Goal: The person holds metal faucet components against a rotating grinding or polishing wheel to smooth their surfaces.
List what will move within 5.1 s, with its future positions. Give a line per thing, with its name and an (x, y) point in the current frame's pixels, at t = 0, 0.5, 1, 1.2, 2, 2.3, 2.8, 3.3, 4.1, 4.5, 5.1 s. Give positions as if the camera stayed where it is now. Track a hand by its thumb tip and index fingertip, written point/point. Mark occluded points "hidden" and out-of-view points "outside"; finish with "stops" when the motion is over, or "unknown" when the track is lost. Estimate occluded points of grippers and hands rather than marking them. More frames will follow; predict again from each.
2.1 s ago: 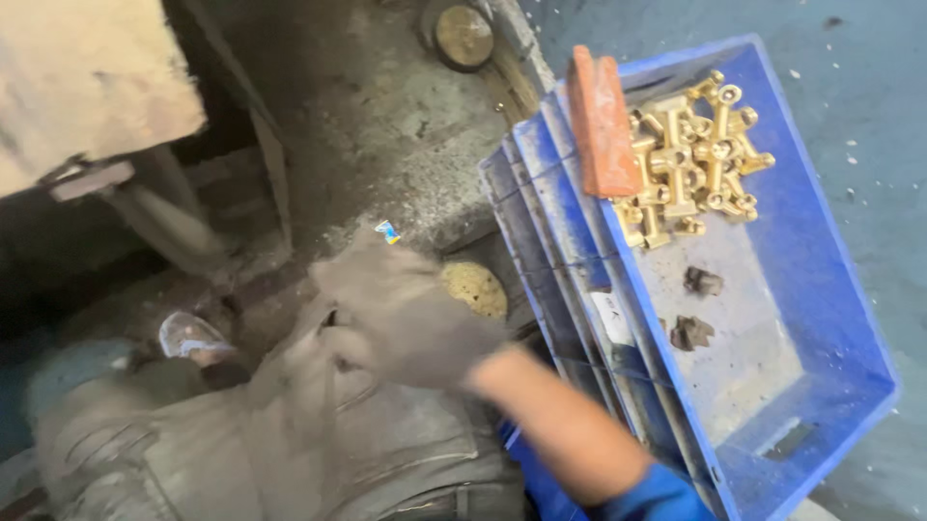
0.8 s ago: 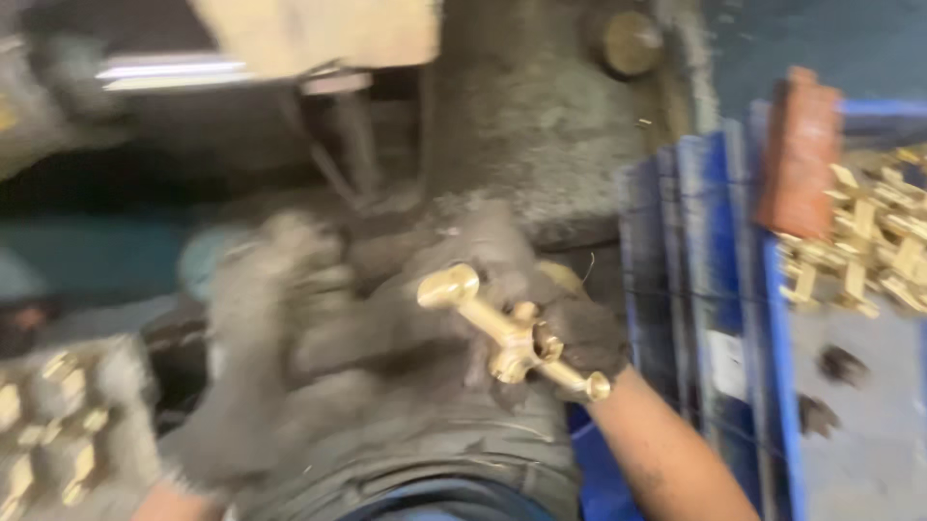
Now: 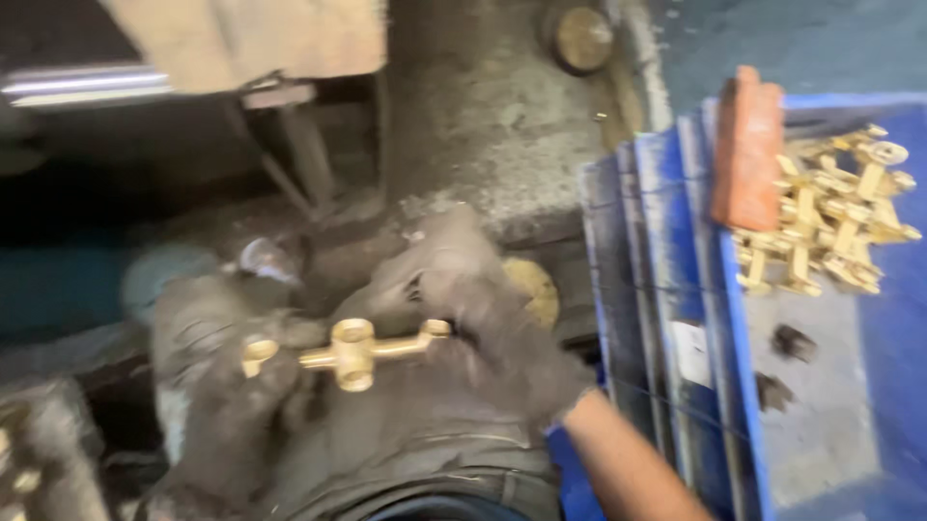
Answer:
brass faucet body: (352, 352) (323, 282) (325, 228) (341, 213) (337, 238) (344, 268) (337, 313) (338, 225) (324, 204) (320, 210) (336, 214)
orange polishing compound bar: (749, 152) (719, 163) (388, 293) (357, 280) (542, 208) (727, 150) (690, 163) hidden hidden hidden hidden
left hand: (286, 357)/(317, 339) (279, 274)/(298, 296) (300, 219)/(309, 233) (300, 219)/(316, 224) (292, 237)/(296, 253) (294, 264)/(308, 263) (291, 322)/(305, 288) (300, 238)/(284, 205) (288, 178)/(297, 201) (282, 209)/(275, 180) (279, 184)/(300, 200)
right hand: (443, 354)/(435, 299) (674, 175)/(757, 113) (368, 267)/(353, 261) (332, 244)/(330, 253) (524, 187)/(555, 154) (699, 125)/(796, 88) (410, 282)/(397, 272) (409, 239)/(397, 220) (375, 192)/(369, 204) (376, 201)/(378, 213) (390, 197)/(386, 209)

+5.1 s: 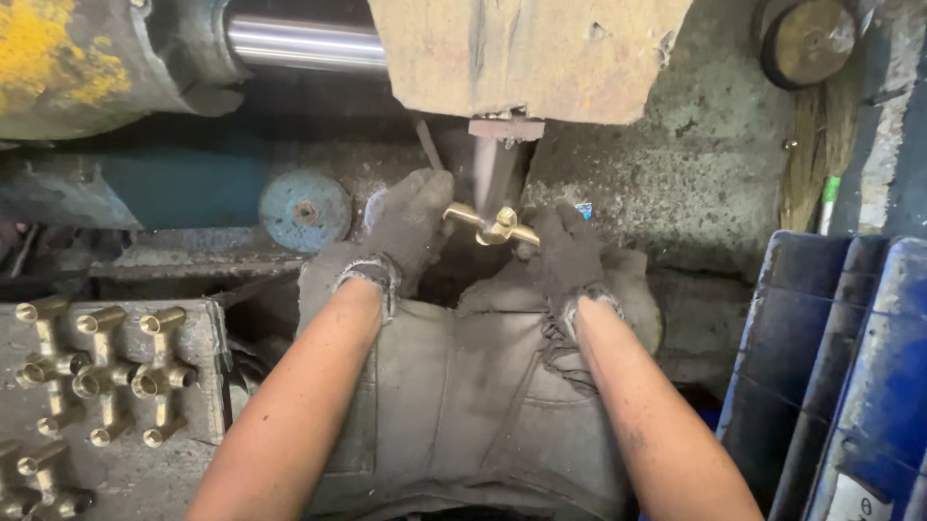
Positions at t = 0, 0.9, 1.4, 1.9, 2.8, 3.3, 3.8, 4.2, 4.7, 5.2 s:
brass faucet body: (497, 227) (479, 229) (491, 226) (493, 230) (456, 240) (463, 218) (467, 227) (464, 227) (475, 232) (472, 233)
left hand: (446, 175)/(457, 193) (449, 194)/(442, 189) (442, 165)/(452, 191) (444, 170)/(457, 179) (403, 235)/(399, 199) (408, 204)/(403, 208) (408, 206)/(416, 223) (415, 210)/(426, 228) (430, 224)/(435, 245) (450, 208)/(467, 235)
right hand: (542, 206)/(532, 217) (496, 200)/(491, 196) (517, 224)/(513, 217) (527, 242)/(536, 229) (518, 229)/(508, 212) (516, 220)/(517, 188) (519, 221)/(518, 194) (526, 203)/(536, 175) (547, 186)/(557, 169) (518, 198)/(528, 207)

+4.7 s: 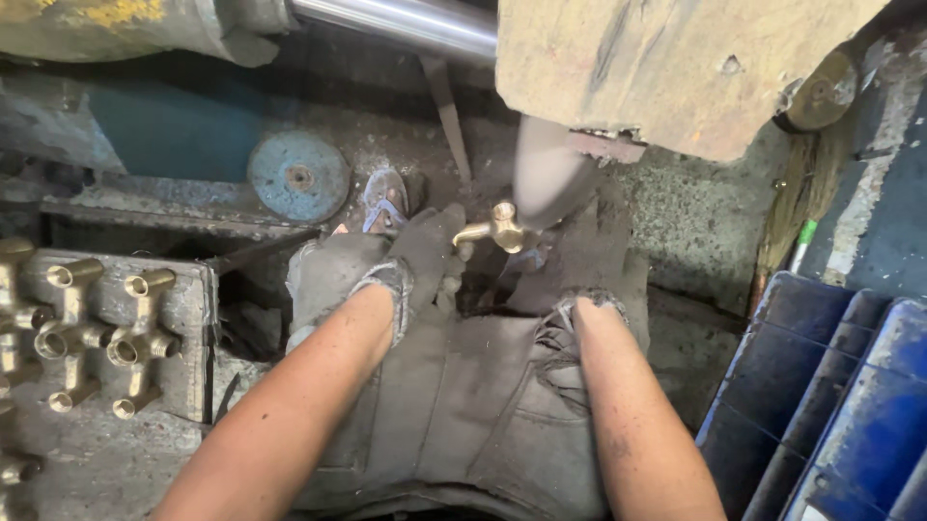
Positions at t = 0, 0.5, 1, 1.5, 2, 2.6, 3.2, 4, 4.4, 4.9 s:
brass faucet body: (504, 229) (509, 231) (505, 231) (510, 257) (497, 230) (511, 226) (521, 228) (511, 249) (506, 232) (506, 228)
left hand: (462, 213)/(463, 235) (483, 199)/(495, 230) (478, 212)/(489, 234) (456, 253)/(461, 227) (456, 240)/(445, 223) (503, 235)/(482, 227) (513, 181)/(507, 180) (504, 169)/(499, 128) (517, 138)/(514, 113) (513, 137)/(505, 119)
right hand: (585, 193)/(594, 177) (577, 206)/(578, 216) (549, 209)/(565, 190) (593, 245)/(584, 229) (573, 188)/(573, 181) (545, 182)/(534, 169) (521, 214)/(520, 208) (487, 299)/(490, 289) (477, 273)/(479, 263) (477, 273)/(483, 264)

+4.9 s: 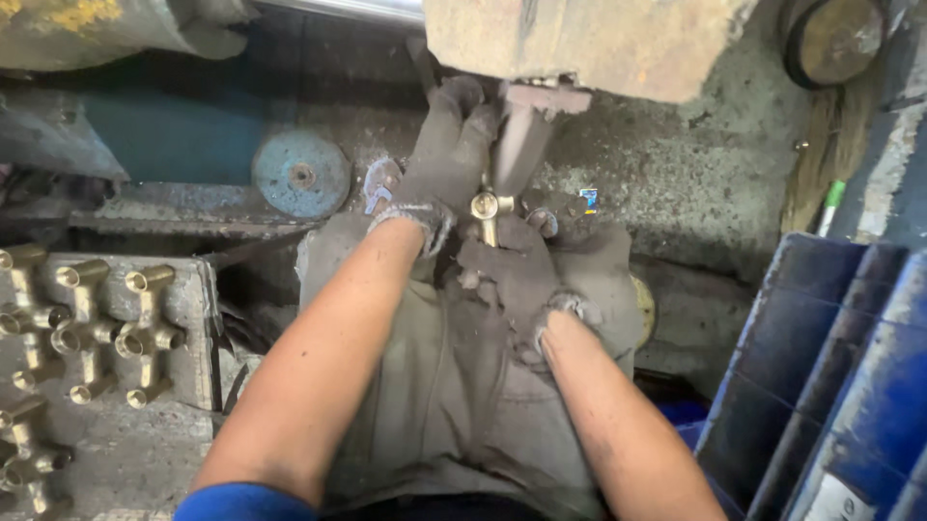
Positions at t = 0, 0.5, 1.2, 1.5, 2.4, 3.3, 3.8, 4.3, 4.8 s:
brass faucet body: (488, 207) (486, 343) (490, 236) (497, 211) (496, 227) (474, 384) (496, 219) (497, 208) (481, 388)
left hand: (485, 114)/(479, 97) (481, 362)/(390, 371) (472, 159)/(471, 121) (491, 132)/(483, 105) (473, 145)/(463, 111) (446, 406)/(406, 311) (491, 138)/(485, 113) (492, 126)/(489, 108) (472, 431)/(419, 363)
right hand: (463, 255)/(468, 246) (472, 368)/(483, 312) (467, 289)/(469, 282) (469, 259)/(477, 257) (481, 279)/(479, 264) (463, 410)/(465, 347) (467, 263)/(473, 259) (470, 255)/(477, 255) (481, 373)/(490, 344)

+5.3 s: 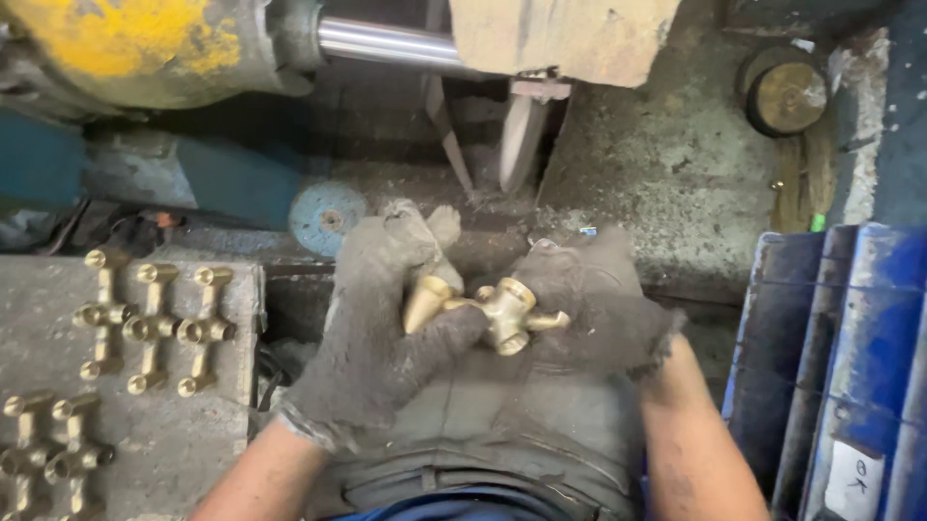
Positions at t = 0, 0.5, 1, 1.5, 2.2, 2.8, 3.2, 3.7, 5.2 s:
brass faucet body: (504, 313) (474, 249) (472, 235) (476, 225) (483, 234) (506, 260) (571, 275) (493, 345) (490, 197)
orange polishing compound bar: hidden outside (685, 301) (508, 241) (586, 246) outside outside outside hidden
left hand: (476, 323)/(452, 257) (446, 258)/(432, 248) (455, 240)/(444, 226) (466, 227)/(460, 229) (465, 234)/(452, 221) (481, 265)/(470, 239) (534, 362)/(528, 341) (461, 326)/(472, 254) (496, 148)/(499, 130)
right hand: (518, 306)/(503, 287) outside (666, 304)/(674, 220) (504, 233)/(489, 234) (563, 265)/(560, 205) outside (532, 321)/(518, 300) (487, 379)/(490, 326) (469, 241)/(479, 250)

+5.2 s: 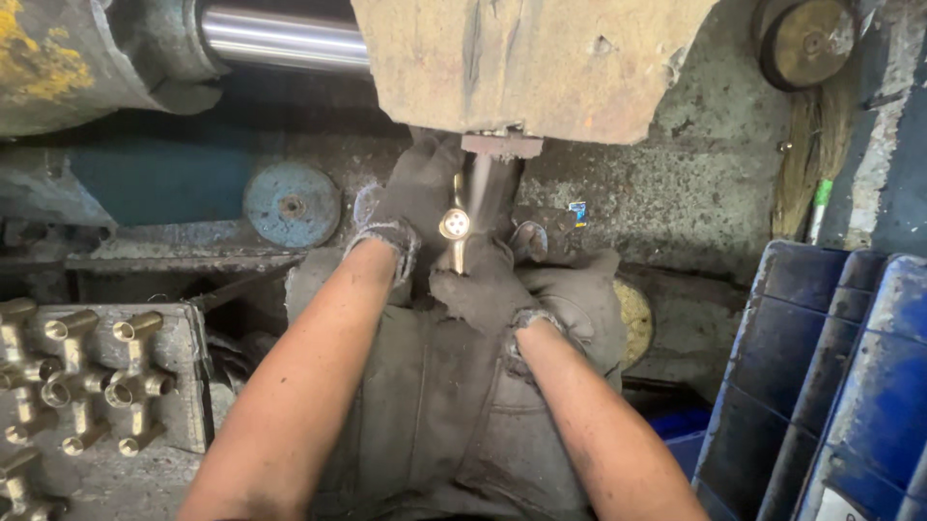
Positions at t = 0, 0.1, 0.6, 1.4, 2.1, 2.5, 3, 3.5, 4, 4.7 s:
brass faucet body: (456, 224) (457, 222) (460, 359) (486, 250) (484, 235) (484, 240) (487, 338) (477, 248) (471, 251) (450, 333)
left hand: (461, 165)/(465, 139) (457, 154)/(461, 137) (413, 393)/(403, 260) (484, 311)/(471, 296) (498, 283)/(494, 279) (485, 309)/(474, 279) (423, 377)/(427, 285) (429, 169)/(436, 155) (422, 160)/(432, 152) (355, 313)/(357, 254)
right hand: (434, 281)/(447, 288) (434, 280)/(446, 289) (496, 375)/(494, 341) (516, 182)/(519, 165) (514, 163)/(515, 146) (530, 160)/(536, 151) (569, 304)/(551, 295) (522, 257)/(513, 253) (517, 251)/(511, 248) (552, 295)/(523, 278)

